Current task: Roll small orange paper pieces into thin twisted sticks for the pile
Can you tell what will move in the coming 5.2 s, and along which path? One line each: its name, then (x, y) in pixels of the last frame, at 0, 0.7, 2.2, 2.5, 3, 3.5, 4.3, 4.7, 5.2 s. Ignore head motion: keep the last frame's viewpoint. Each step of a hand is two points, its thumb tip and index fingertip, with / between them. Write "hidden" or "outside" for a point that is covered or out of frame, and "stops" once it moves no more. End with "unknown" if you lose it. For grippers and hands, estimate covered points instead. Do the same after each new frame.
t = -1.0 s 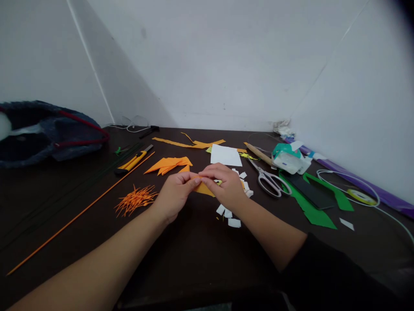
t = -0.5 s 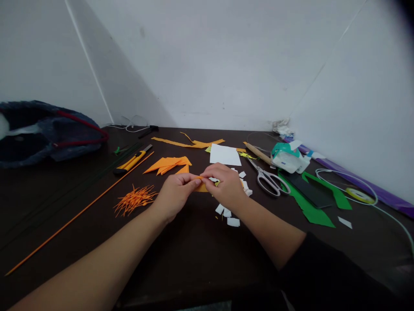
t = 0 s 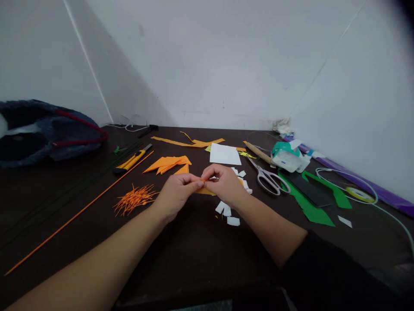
orange paper piece rolled into a thin stick: (203, 187) (200, 184) (197, 180) (200, 180) (197, 179) (195, 181) (199, 183) stops
left hand: (205, 183)/(206, 184) (201, 179)/(203, 183) (204, 181)/(200, 179) (201, 179)/(198, 180) (203, 182)/(198, 176) (201, 180)/(198, 180) (198, 183)/(197, 190) (202, 184)/(200, 197) (202, 187)/(201, 189)
right hand: (205, 184)/(204, 182) (204, 177)/(199, 178) (204, 183)/(202, 179) (207, 175)/(204, 171) (203, 180)/(204, 176) (202, 180)/(204, 178) (202, 184)/(200, 183) (205, 185)/(198, 190) (203, 184)/(203, 185)

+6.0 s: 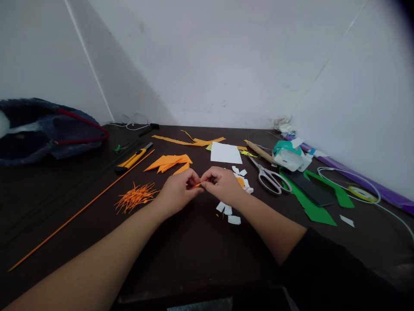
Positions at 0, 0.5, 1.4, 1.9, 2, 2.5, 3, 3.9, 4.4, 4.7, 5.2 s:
orange paper piece rolled into a thin stick: (199, 184) (197, 182) (200, 180) (198, 178) (197, 178) (200, 181) (205, 181) stops
left hand: (202, 189)/(200, 185) (200, 185)/(196, 189) (207, 185)/(204, 189) (204, 188)/(202, 194) (204, 189)/(200, 195) (202, 186)/(198, 191) (207, 185)/(204, 193) (205, 180)/(207, 189) (208, 186)/(209, 197) (208, 183)/(212, 190) (206, 181)/(208, 189)
right hand: (205, 184)/(203, 184) (203, 185)/(200, 184) (204, 180)/(203, 180) (200, 183)/(208, 183) (200, 184)/(206, 183) (200, 176)/(203, 179) (207, 169)/(206, 174) (212, 163)/(205, 169) (206, 169)/(216, 176) (204, 170)/(214, 177) (207, 169)/(213, 174)

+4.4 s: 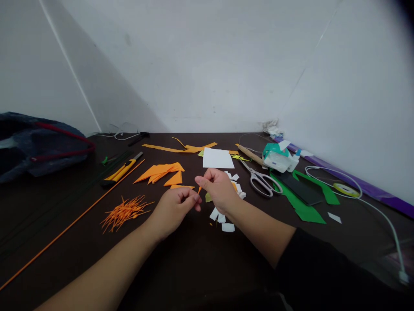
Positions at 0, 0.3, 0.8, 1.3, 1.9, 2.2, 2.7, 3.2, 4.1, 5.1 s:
left hand: (200, 196)/(200, 207) (199, 193)/(203, 200) (197, 191)/(200, 199) (199, 195)/(200, 203) (200, 190)/(201, 195) (201, 197)/(199, 202) (199, 188)/(199, 193) (197, 190)/(196, 196) (198, 193)/(198, 199) (196, 195)/(195, 205)
right hand: (196, 178)/(207, 185) (195, 180)/(205, 187) (197, 179)/(204, 184) (198, 179)/(202, 183) (203, 173)/(206, 178) (204, 171)/(205, 176) (198, 175)/(202, 181) (199, 172)/(199, 179) (204, 170)/(200, 178) (204, 167)/(203, 183)

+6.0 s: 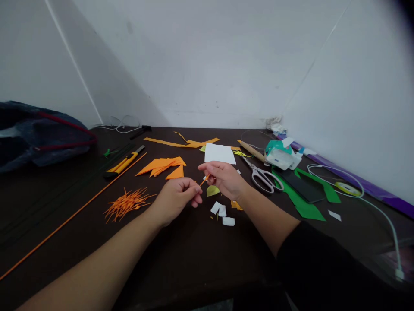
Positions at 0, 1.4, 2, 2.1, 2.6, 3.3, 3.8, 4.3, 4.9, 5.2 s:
orange paper piece rolled into a thin stick: (204, 181) (201, 181) (201, 178) (201, 177) (196, 175) (196, 177) stops
left hand: (201, 188)/(200, 196) (194, 190)/(195, 196) (193, 185)/(187, 186) (195, 187)/(190, 179) (191, 178)/(191, 185) (192, 180)/(192, 187) (192, 182)/(192, 188) stops
right hand: (206, 166)/(201, 171) (204, 169)/(210, 181) (206, 166)/(212, 179) (207, 165)/(212, 178) (204, 167)/(199, 168) (200, 176)/(200, 174) (200, 173)/(203, 178) (199, 170)/(203, 180) (200, 169)/(205, 182) (200, 169)/(206, 182)

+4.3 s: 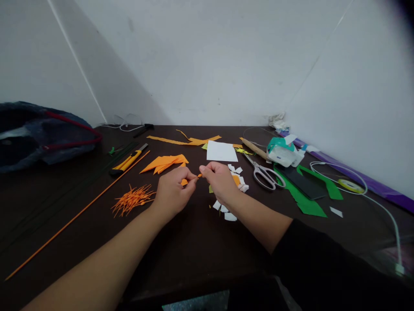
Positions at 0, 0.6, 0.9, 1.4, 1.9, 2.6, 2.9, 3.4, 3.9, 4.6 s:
left hand: (193, 179)/(195, 182) (196, 178)/(197, 180) (193, 179)/(196, 181) (183, 170)/(181, 174) (195, 172)/(194, 186) (197, 178)/(197, 183) (195, 178)/(194, 181) stops
right hand: (202, 167)/(206, 177) (203, 166)/(208, 179) (203, 166)/(209, 179) (209, 162)/(214, 176) (202, 168)/(208, 180) (202, 166)/(207, 180) (201, 166)/(206, 178) (211, 160)/(206, 165) (199, 176)/(199, 172) (205, 166)/(210, 180)

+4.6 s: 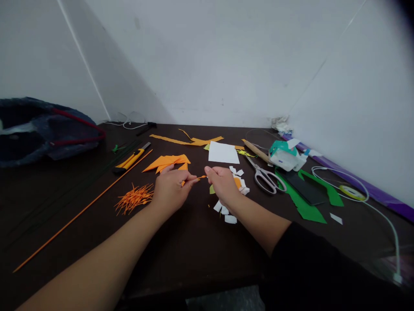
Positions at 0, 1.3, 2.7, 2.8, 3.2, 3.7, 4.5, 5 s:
orange paper triangle: (187, 182) (187, 182) (187, 182) (187, 182) (186, 182) (184, 181) (191, 174) (206, 181)
left hand: (197, 179)/(196, 183) (189, 174)/(187, 178) (176, 186)/(174, 183) (177, 188)/(176, 185) (180, 188)/(178, 187) (179, 187)/(179, 188) (192, 174)/(186, 180) (202, 184)/(196, 189)
right hand: (207, 168)/(211, 182) (214, 164)/(219, 177) (211, 176)/(209, 177) (209, 178)/(206, 180) (199, 187)/(194, 186) (196, 189)/(190, 185) (199, 178)/(196, 176) (218, 168)/(219, 168)

